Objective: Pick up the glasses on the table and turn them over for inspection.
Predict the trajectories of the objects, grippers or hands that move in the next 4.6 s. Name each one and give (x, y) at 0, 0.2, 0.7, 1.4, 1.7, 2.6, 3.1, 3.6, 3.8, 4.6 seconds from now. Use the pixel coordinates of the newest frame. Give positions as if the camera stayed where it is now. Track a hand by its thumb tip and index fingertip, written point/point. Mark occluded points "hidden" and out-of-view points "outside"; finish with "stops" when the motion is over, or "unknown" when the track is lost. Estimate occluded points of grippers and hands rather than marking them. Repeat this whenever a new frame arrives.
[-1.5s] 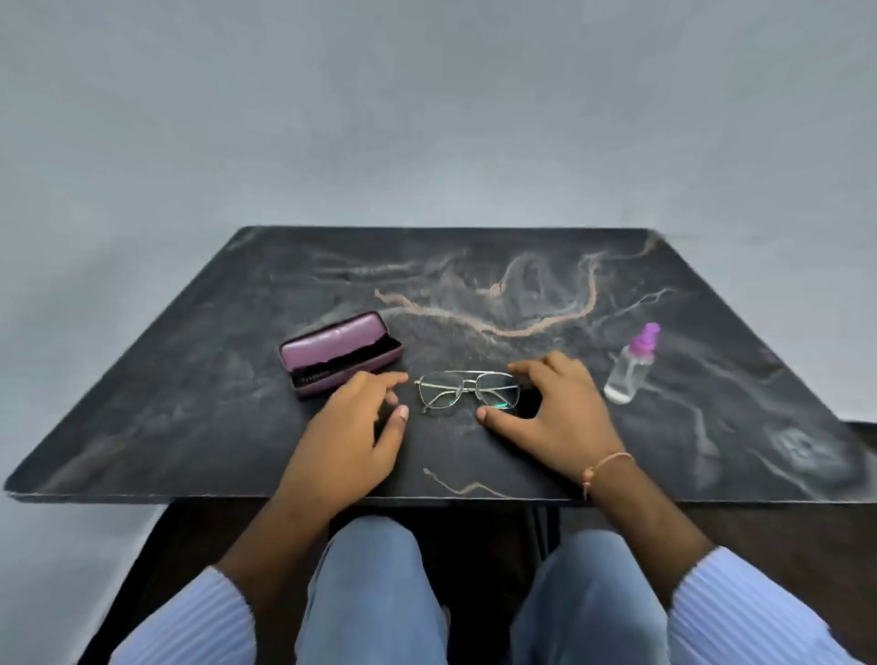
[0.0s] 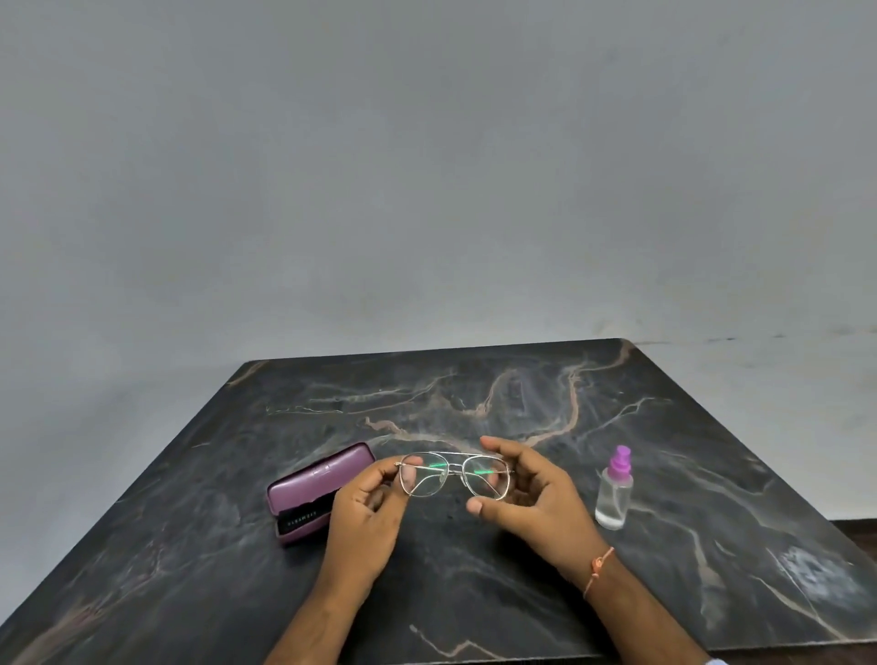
metal-framed glasses: (455, 474) (451, 478) (455, 476) (443, 470) (441, 467) (438, 465) (432, 468) (440, 471) (446, 470) (453, 466)
left hand: (410, 469)/(418, 462) (407, 473)/(416, 466) (410, 474)/(418, 465) (398, 467)/(409, 453) (396, 469)/(408, 453) (392, 471)/(405, 457) (402, 468)/(416, 461) (403, 469)/(413, 458) (401, 468)/(411, 455) (403, 477)/(413, 444)
right hand: (470, 511)/(481, 443) (463, 517)/(466, 455) (455, 480)/(453, 479) (471, 467)/(472, 456) (490, 462)/(486, 442) (497, 464)/(492, 426) (490, 465)/(484, 432) (501, 460)/(492, 435) (505, 464)/(495, 441) (515, 459)/(507, 442)

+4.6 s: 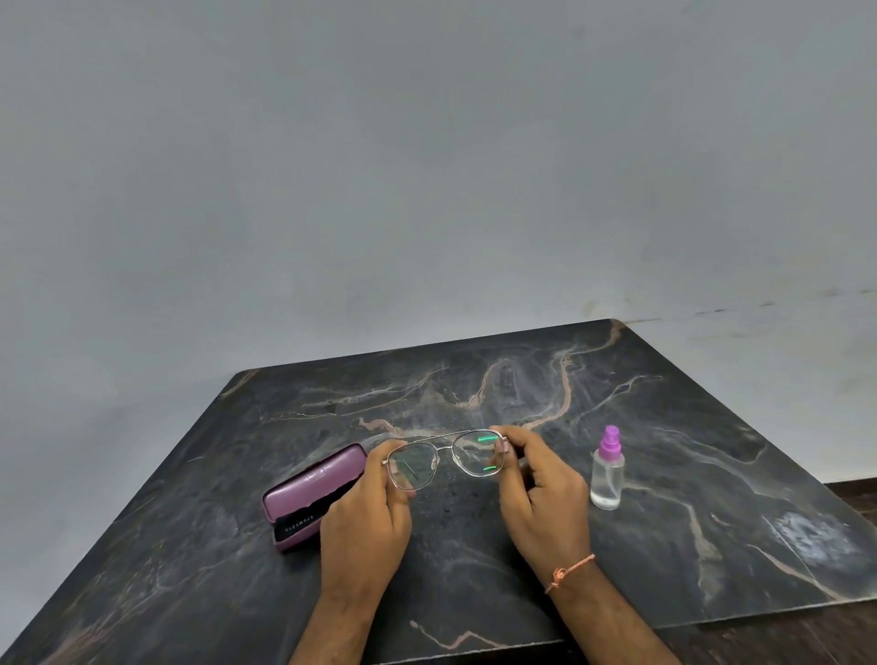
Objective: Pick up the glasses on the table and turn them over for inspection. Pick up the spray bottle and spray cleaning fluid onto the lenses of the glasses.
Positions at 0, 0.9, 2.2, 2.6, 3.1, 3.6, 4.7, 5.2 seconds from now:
clear spray bottle with purple nozzle: (607, 469) (607, 469) (592, 479) (572, 503) (513, 463) (499, 468) (446, 485) (576, 462)
left hand: (396, 474)/(403, 440) (391, 473)/(410, 493) (379, 461)/(401, 481) (380, 461)/(398, 481) (379, 460)/(400, 477) (386, 464)/(406, 481) stops
right hand: (504, 446)/(495, 430) (507, 443)/(493, 425) (595, 462)/(618, 411) (576, 484)/(546, 431) (502, 468)/(494, 411) (488, 476)/(480, 432) (443, 501)/(430, 447) (560, 467)/(577, 412)

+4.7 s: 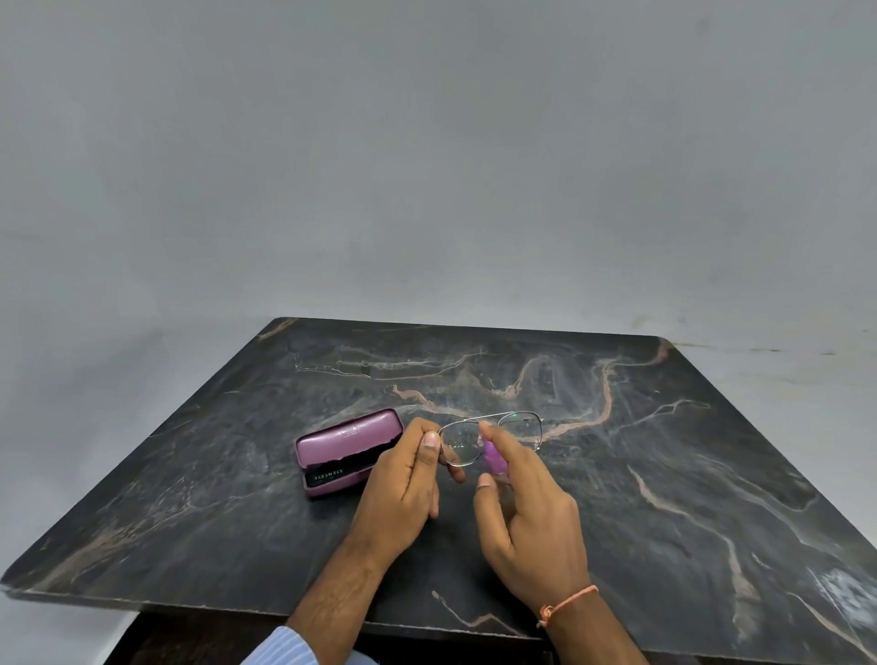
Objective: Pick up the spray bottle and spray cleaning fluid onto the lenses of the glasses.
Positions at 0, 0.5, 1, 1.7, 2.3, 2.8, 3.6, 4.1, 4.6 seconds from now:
metal-framed glasses: (489, 433) (490, 434) (484, 432) (494, 417) (467, 435) (476, 452) (481, 454) (505, 436) (490, 424)
clear spray bottle with purple nozzle: (499, 468) (632, 472) (633, 491) (654, 499) (654, 499) (654, 499) (654, 499) (654, 499) (602, 476)
left hand: (434, 431)/(452, 454) (431, 432)/(447, 451) (423, 431)/(440, 449) (422, 414)/(452, 452) (404, 438)/(435, 447) (451, 438)/(456, 421) (450, 436)/(448, 432) (457, 421)/(458, 422) (440, 413)/(441, 414)
right hand: (487, 482)/(483, 426) (607, 474)/(640, 422) (593, 496)/(634, 447) (577, 438)/(531, 438) (534, 394)/(522, 394) (477, 417)/(462, 427) (480, 459)/(474, 427) (600, 496)/(643, 445) (588, 485)/(615, 427)

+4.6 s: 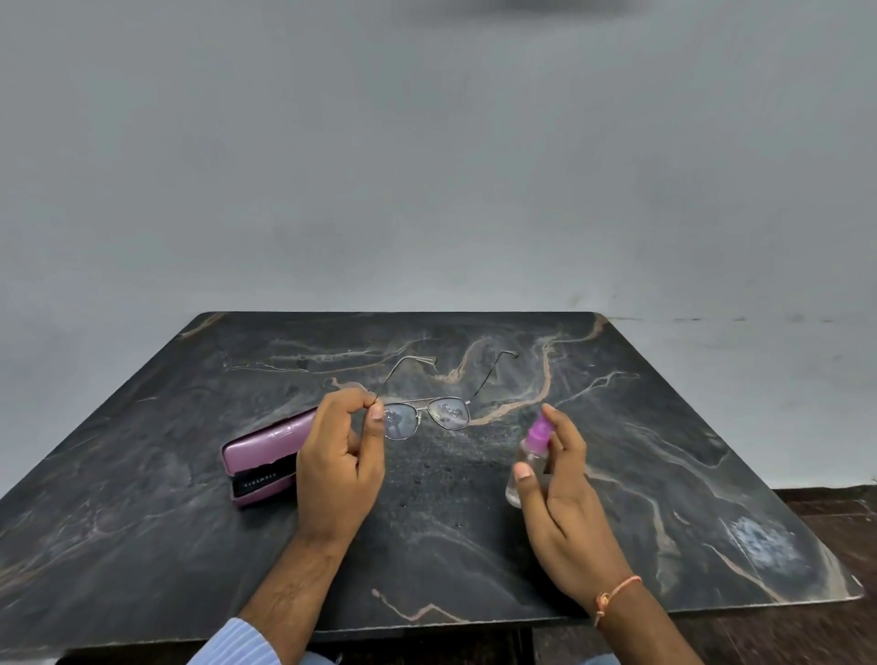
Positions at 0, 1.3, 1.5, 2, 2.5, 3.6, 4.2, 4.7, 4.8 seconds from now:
metal-framed glasses: (425, 414) (437, 425) (433, 426) (435, 425) (435, 423) (432, 429) (425, 462) (443, 461) (444, 460)
clear spray bottle with purple nozzle: (530, 459) (469, 448) (449, 454) (480, 450) (498, 448) (565, 447) stops
left hand: (372, 407)/(374, 408) (388, 415)/(390, 416) (391, 416)/(392, 417) (388, 414)/(390, 414) (386, 413)/(388, 414) (379, 417)/(381, 415) (377, 461)/(379, 454) (388, 473)/(386, 466) (388, 474)/(388, 466)
right hand: (523, 466)/(546, 408) (448, 455)/(452, 404) (433, 456)/(431, 405) (461, 457)/(460, 405) (487, 455)/(480, 413) (582, 440)/(592, 433) (519, 447)/(506, 464) (517, 488)/(535, 482) (517, 491)/(534, 486)

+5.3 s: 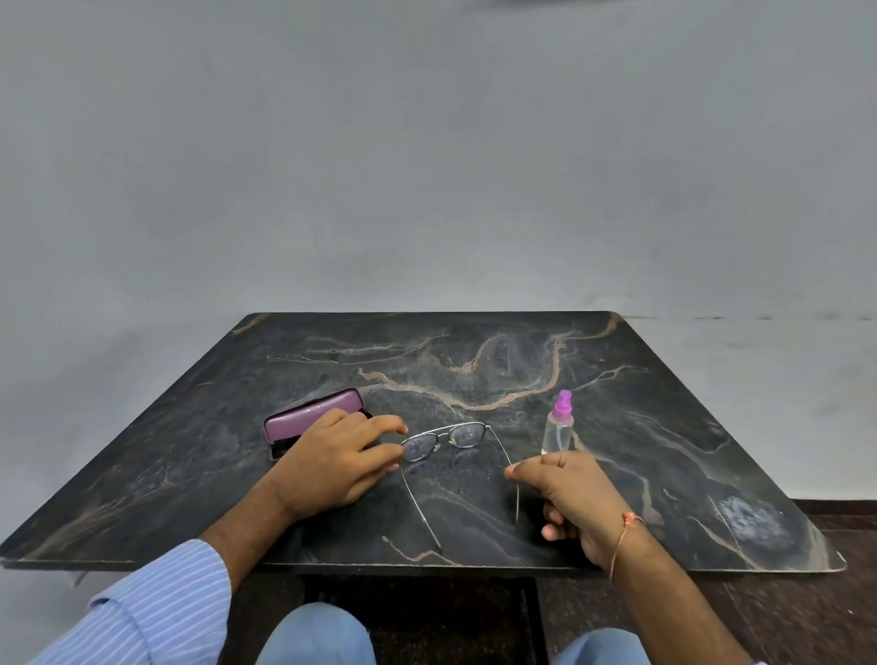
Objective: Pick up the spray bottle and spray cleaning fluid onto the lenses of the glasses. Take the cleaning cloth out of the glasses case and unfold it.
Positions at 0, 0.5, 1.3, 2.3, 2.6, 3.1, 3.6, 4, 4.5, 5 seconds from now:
black cleaning cloth: (284, 447) (284, 447) (270, 445) (264, 421) (321, 484) (398, 462) (416, 476) (421, 476) (419, 485) (416, 491)
left hand: (395, 460)/(396, 448) (302, 432)/(313, 413) (292, 457)/(286, 423) (256, 428)/(268, 412) (358, 445)/(374, 448) (409, 455)/(417, 428) (404, 450)/(423, 431) (406, 455)/(426, 449) (419, 462)/(435, 468) (411, 472)/(427, 471)
right hand: (509, 475)/(514, 484) (516, 464)/(517, 460) (320, 430)/(351, 427) (343, 407)/(352, 409) (376, 456)/(387, 452) (429, 449)/(450, 411) (451, 454)/(436, 446) (457, 456)/(433, 446) (458, 462)/(430, 452) (430, 470)/(428, 460)

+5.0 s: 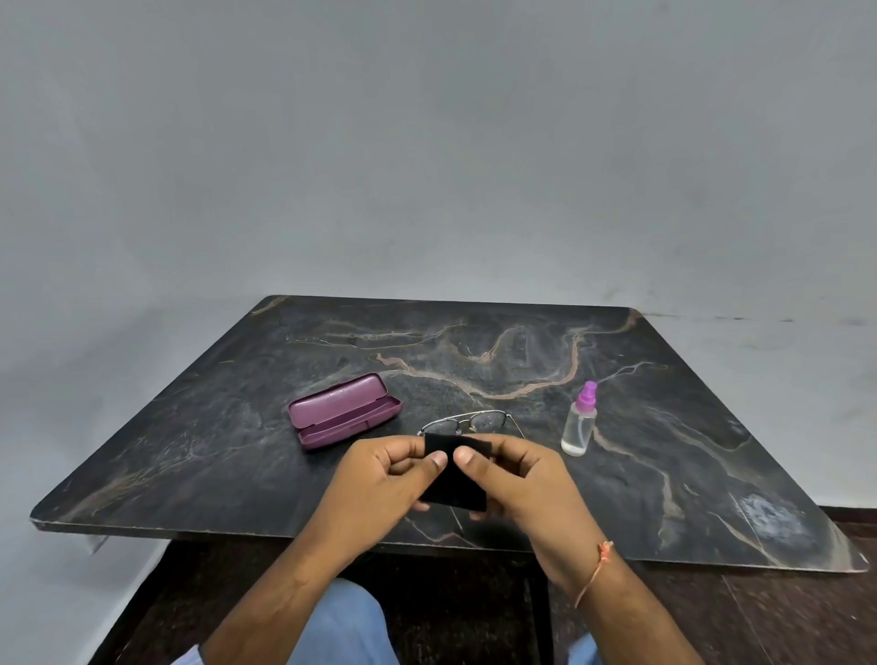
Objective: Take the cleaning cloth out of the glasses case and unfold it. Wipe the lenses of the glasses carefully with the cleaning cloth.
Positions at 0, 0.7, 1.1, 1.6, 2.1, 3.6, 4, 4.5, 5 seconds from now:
metal-framed glasses: (466, 424) (467, 420) (463, 420) (452, 385) (451, 393) (450, 397) (449, 395) (454, 392) (456, 392)
black cleaning cloth: (455, 470) (554, 458) (547, 471) (502, 452) (485, 412) (485, 422) (487, 427) (496, 425) (493, 421)
left hand: (436, 455)/(452, 455) (423, 447)/(427, 437) (432, 414)/(412, 424) (401, 384)/(396, 398) (409, 395)/(416, 394) (443, 441)/(436, 393) stops
right hand: (459, 453)/(455, 444) (569, 446)/(559, 440) (565, 457)/(550, 451) (516, 435)/(498, 448) (498, 409)/(482, 407) (503, 409)/(480, 410) (501, 408)/(481, 413) (501, 408)/(494, 413) (504, 406)/(489, 409)

